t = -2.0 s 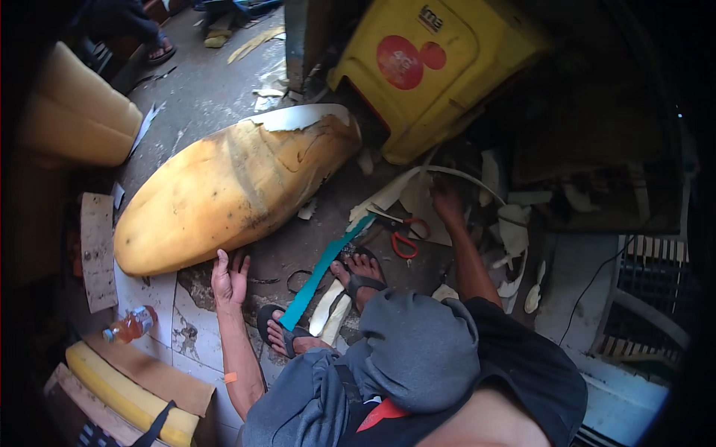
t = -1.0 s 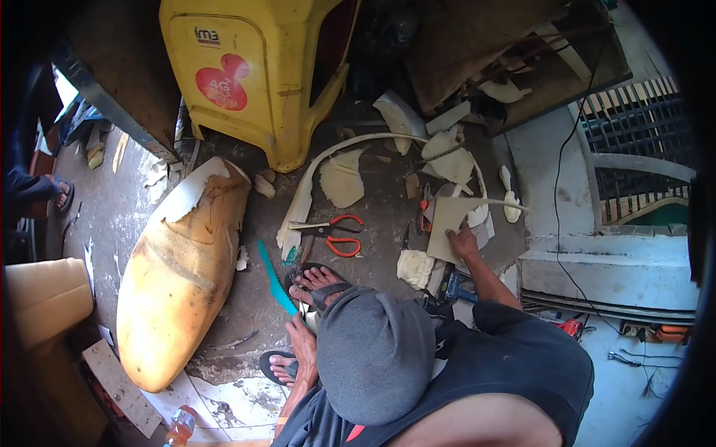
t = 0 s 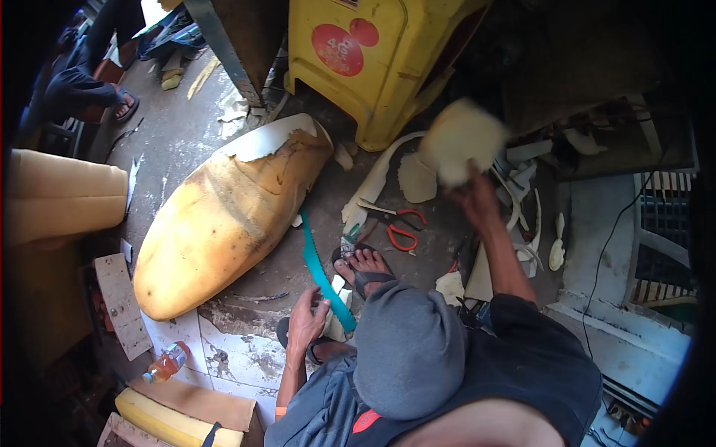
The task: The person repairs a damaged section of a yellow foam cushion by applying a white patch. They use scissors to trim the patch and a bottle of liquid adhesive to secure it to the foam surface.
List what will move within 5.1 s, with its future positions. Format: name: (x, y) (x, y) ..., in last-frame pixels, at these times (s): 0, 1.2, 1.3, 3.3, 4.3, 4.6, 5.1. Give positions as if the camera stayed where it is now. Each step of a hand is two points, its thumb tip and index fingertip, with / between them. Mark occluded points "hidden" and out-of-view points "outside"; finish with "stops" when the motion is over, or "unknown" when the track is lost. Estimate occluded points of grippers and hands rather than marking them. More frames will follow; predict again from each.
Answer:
yellow foam seat cushion: (229, 218) (229, 218) (229, 218) (229, 218) (242, 247) (243, 243) (238, 247)
foam offcut with curved cutout: (480, 276) (476, 294) (483, 261) (309, 187) (451, 231) (453, 232) (465, 230)
ribbed white foam patch: (462, 140) (485, 104) stops
left hand: (329, 302)/(321, 289) (305, 314)/(301, 308) (299, 316)/(296, 311) (302, 221)/(300, 225) (290, 233)/(283, 218) (287, 198)/(287, 194) (285, 240)/(276, 224)
right hand: (459, 173)/(451, 176) (479, 279)/(485, 262) (486, 260)/(493, 247) (335, 165)/(340, 134) (463, 202)/(468, 206) (469, 210)/(475, 200) (307, 189)/(305, 174)

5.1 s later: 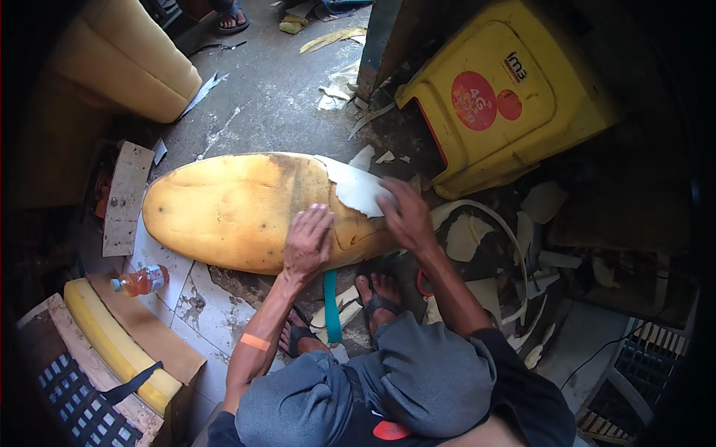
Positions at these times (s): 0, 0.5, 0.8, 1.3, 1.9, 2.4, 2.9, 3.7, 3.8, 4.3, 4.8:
yellow foam seat cushion: (274, 212) (270, 212) (271, 211) (272, 208) (274, 209) (269, 207) (306, 259) (259, 203) stops
ribbed white foam patch: (544, 201) (544, 201) (544, 201) (544, 201) (544, 201) (544, 201) (544, 201) (554, 210) (557, 206) (360, 186) (321, 143)
left hand: (329, 231)/(329, 212) (296, 239)/(290, 216) (298, 241)/(291, 216) (299, 238)/(294, 214) (272, 232)/(251, 217) (213, 240)/(227, 226) (300, 332)/(306, 317) (325, 308)/(327, 305) (327, 303)/(327, 295) (294, 212)/(310, 208) (293, 147)/(287, 141)
right hand: (380, 199)/(384, 185) (322, 197)/(330, 162) (318, 190)/(327, 160) (341, 188)/(349, 162) (405, 169)/(409, 168) (446, 165)/(435, 165) (492, 182)/(482, 182) (515, 222)/(523, 217) (541, 218)/(549, 210) (360, 196)/(363, 180) (319, 165)/(327, 151)

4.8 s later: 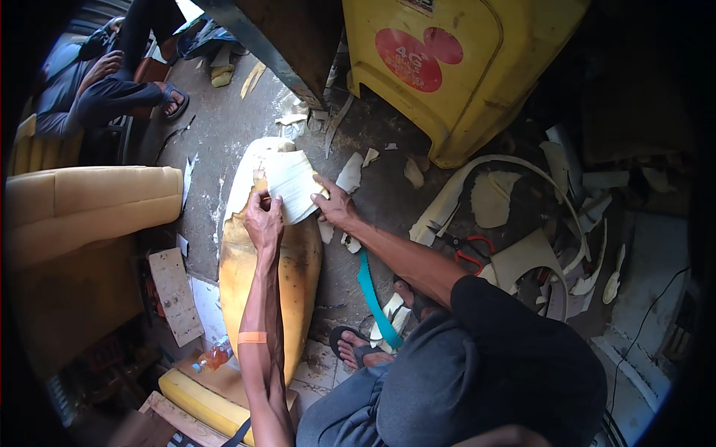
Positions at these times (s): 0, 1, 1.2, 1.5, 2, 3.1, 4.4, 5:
ribbed white foam patch: (293, 186) (291, 210) (291, 210) (293, 204) (300, 205) (293, 207) (303, 200) (259, 240)
left hand: (277, 196)/(270, 192) (281, 230)/(272, 227) (280, 231)/(272, 227) (286, 227)/(279, 226) (293, 235)/(288, 233) (281, 218)/(275, 215) (268, 232)/(255, 234) (248, 260)/(242, 263)
right hand: (311, 196)/(315, 176) (321, 217)/(318, 201) (319, 218)/(317, 202) (317, 199)/(324, 181) (311, 192)/(317, 188) (303, 214)/(314, 192) (339, 242)/(342, 220) (479, 199)/(508, 188)

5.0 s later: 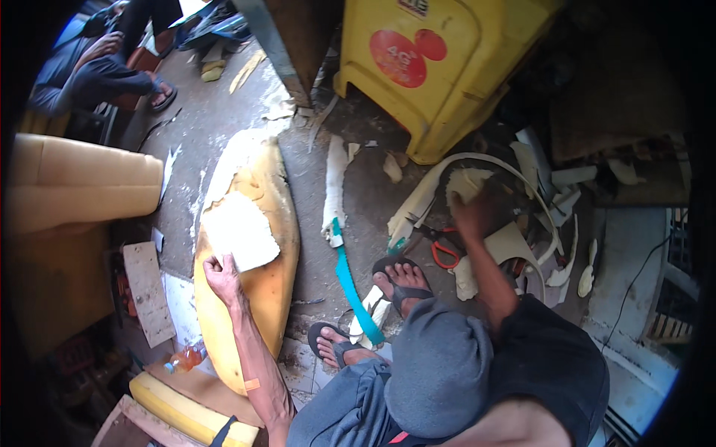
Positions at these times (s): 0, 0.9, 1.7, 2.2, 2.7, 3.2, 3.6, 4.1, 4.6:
ribbed white foam patch: (239, 231) (228, 262) stops
rounded white foam scrap: (467, 186) (485, 190) (295, 262) stops
plastic bottle of amber glue: (187, 358) (187, 358) (187, 358) (172, 362) (232, 353) (289, 318) (294, 317) (306, 315) (357, 330)
small white foam strip: (367, 308) (367, 308) (367, 308) (367, 308) (367, 308) (367, 308) (367, 308) (367, 308) (345, 298)
long teal strip: (350, 289) (350, 289) (350, 289) (350, 289) (350, 289) (350, 289) (363, 283) (334, 287) (334, 287)
left hand: (227, 252)/(221, 256) (256, 293)/(243, 285) (195, 347)/(187, 365) (172, 350)/(157, 362) (223, 346)/(204, 338) (310, 323)/(280, 304) (312, 325)/(284, 305) (324, 328)/(297, 304) (362, 352)/(356, 314)
right hand: (454, 195)/(482, 184) (490, 201)/(502, 186) (383, 273)/(376, 265) (342, 245)/(338, 239) (414, 175)/(411, 166) (346, 236)/(342, 230) (363, 277)/(357, 276) (375, 292)/(372, 287) (352, 298)/(341, 294)

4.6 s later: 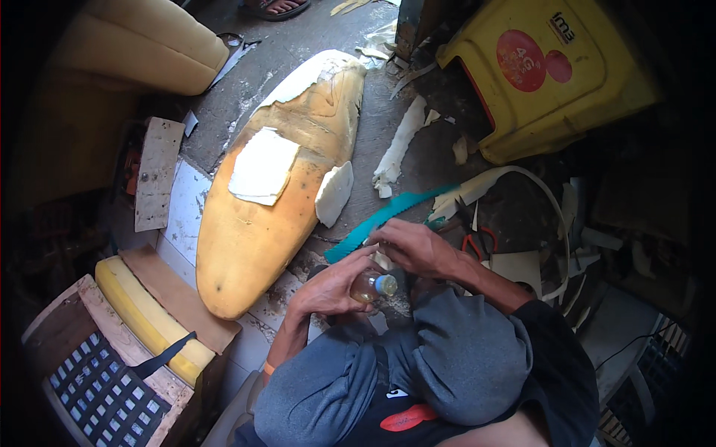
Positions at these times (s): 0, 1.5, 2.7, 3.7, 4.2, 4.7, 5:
plastic bottle of amber glue: (368, 286) (327, 247) (272, 270) (277, 248) (266, 258) (265, 246) (265, 239)
small white foam strip: (378, 248) (374, 209) (288, 154) (253, 146) (244, 191) (256, 195) (316, 159)
left hand: (368, 310)/(380, 269) (341, 260)/(320, 238) (278, 254)/(265, 237) (263, 233)/(264, 209) (247, 244)/(247, 221) (248, 232)/(248, 208) (249, 223)/(246, 203)
right hand: (385, 250)/(377, 241) (375, 219)/(366, 196) (286, 162)/(287, 154) (253, 149)/(259, 141) (254, 200)/(252, 196) (262, 196)/(256, 195) (289, 205)/(289, 202)

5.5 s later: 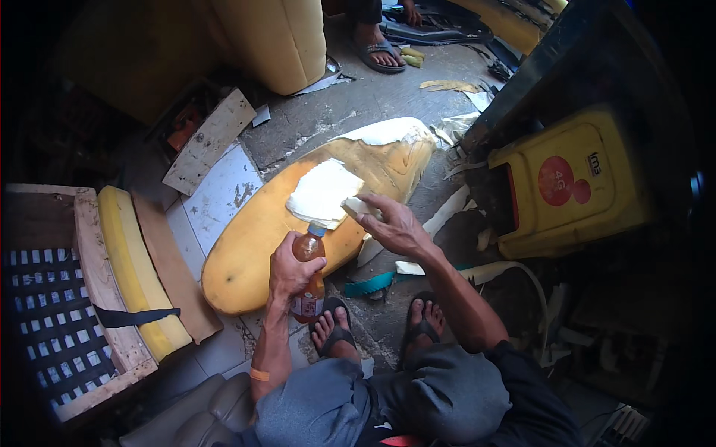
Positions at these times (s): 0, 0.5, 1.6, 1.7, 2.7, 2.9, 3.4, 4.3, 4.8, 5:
plastic bottle of amber glue: (308, 274) (312, 275) (320, 230) (321, 229) (317, 233) (317, 239) (303, 218) (317, 204) (317, 205) (323, 205)
small white foam strip: (358, 208) (338, 233) (340, 169) (342, 169) (357, 174) (354, 181) (360, 172) (369, 193) (362, 189) (344, 168)
left hand: (321, 259)/(307, 245) (327, 272)/(311, 257) (333, 207)/(333, 178) (333, 206)/(332, 179) (335, 220)/(331, 199) (336, 227)/(329, 205) (309, 186)/(315, 178) (321, 169)/(327, 170) (320, 172)/(322, 173) (325, 173)/(328, 173)
right hand: (359, 217)/(359, 199) (340, 238)/(341, 224) (345, 166)/(335, 163) (348, 168)/(338, 166) (362, 182)/(363, 168) (352, 188)/(356, 174) (361, 177)/(355, 169) (369, 189)/(362, 188) (363, 187)/(352, 189) (352, 180)/(341, 179)

